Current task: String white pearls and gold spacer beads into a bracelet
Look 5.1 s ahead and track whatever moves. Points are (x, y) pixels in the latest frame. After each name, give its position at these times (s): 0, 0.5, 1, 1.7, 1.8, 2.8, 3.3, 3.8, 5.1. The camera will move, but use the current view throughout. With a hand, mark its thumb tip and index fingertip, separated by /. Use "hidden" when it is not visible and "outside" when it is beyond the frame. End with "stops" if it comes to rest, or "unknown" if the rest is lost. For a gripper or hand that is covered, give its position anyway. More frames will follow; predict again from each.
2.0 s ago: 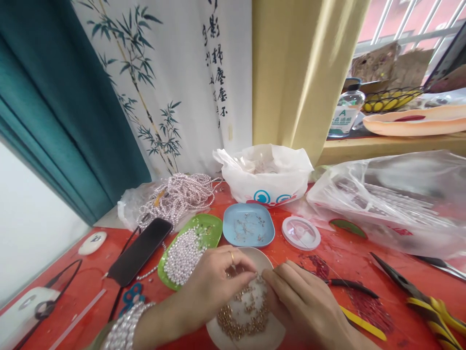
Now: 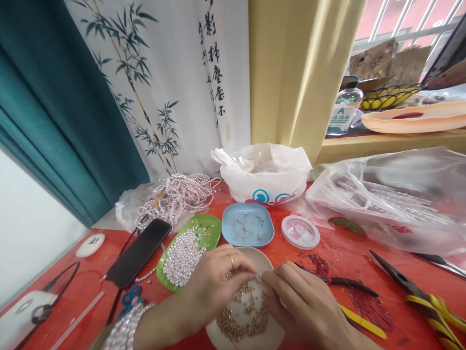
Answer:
left hand: (252, 274)/(256, 278) (256, 276)/(262, 278) (256, 276)/(260, 282) (258, 278)/(260, 281) (257, 280)/(262, 280) (251, 277)/(251, 283) (247, 287)/(250, 297) (247, 280)/(250, 288) (252, 277)/(249, 281)

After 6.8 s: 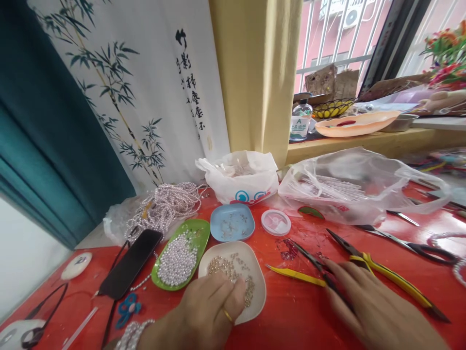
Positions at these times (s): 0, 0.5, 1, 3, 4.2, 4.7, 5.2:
left hand: (236, 300)/(247, 285) (236, 297)/(245, 281) (237, 297)/(248, 282) (235, 289)/(244, 276) (240, 291)/(245, 283) (239, 288)/(244, 276) (241, 295)/(246, 294)

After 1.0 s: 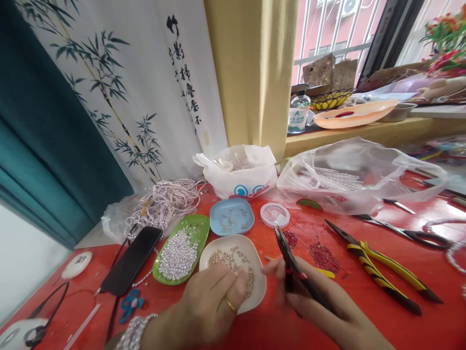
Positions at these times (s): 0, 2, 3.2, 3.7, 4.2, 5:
left hand: (239, 289)/(249, 274) (237, 280)/(244, 268) (241, 283)/(246, 274) (240, 280)/(245, 268) (242, 286)/(247, 285) (278, 313)/(282, 310)

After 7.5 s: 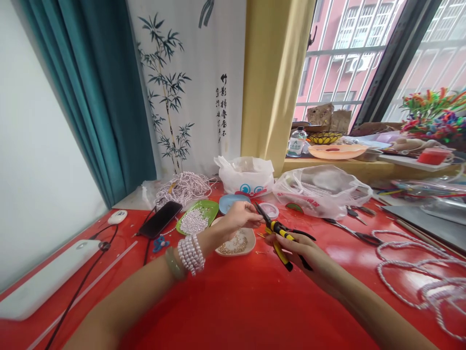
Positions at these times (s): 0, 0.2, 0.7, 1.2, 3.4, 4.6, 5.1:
yellow and black long-nose pliers: (281, 236) (280, 235) (282, 235) (300, 216) (293, 246) (317, 232) (316, 230)
left hand: (263, 217)/(257, 213) (263, 219)/(254, 211) (265, 222)/(261, 217) (255, 221)/(254, 222) (280, 234)/(279, 237) (279, 190)/(274, 191) (252, 198)/(250, 200)
right hand: (275, 234)/(267, 241) (276, 235)/(268, 241) (276, 237)/(272, 246) (289, 212)/(295, 228) (288, 244)/(284, 255) (309, 231)/(320, 240) (250, 201)/(250, 204)

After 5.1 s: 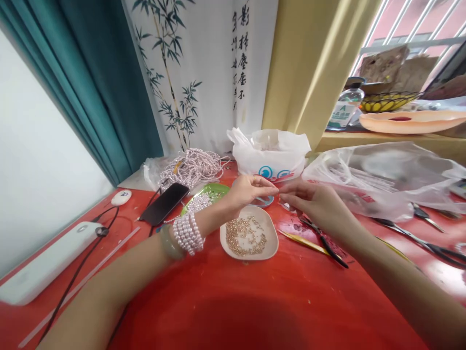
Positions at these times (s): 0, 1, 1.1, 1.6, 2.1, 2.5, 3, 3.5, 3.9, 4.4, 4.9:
thin beading wire: (279, 191) hidden hidden (264, 213) (263, 220) (264, 219) (263, 218) (262, 217) stops
left hand: (281, 192)/(277, 193) (217, 193)/(221, 193) (219, 193)/(221, 194) (261, 212)/(259, 211) (258, 211)/(256, 210) (260, 214)/(257, 212) (258, 214)/(256, 212) (258, 212)/(254, 212) (258, 215)/(255, 211) stops

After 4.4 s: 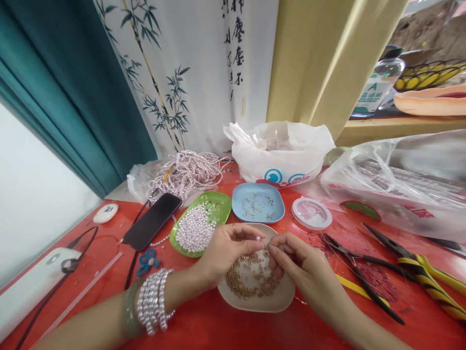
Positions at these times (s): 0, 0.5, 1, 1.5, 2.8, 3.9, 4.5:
white pearl bead: (258, 238) (261, 241) (263, 245) (263, 246) (266, 248) (266, 243) (265, 244)
right hand: (270, 247)/(270, 257) (270, 248)/(270, 258) (269, 247)/(269, 255) (271, 244)/(272, 253) (274, 259)/(274, 266) (270, 249)/(271, 258) (269, 250)/(270, 259)

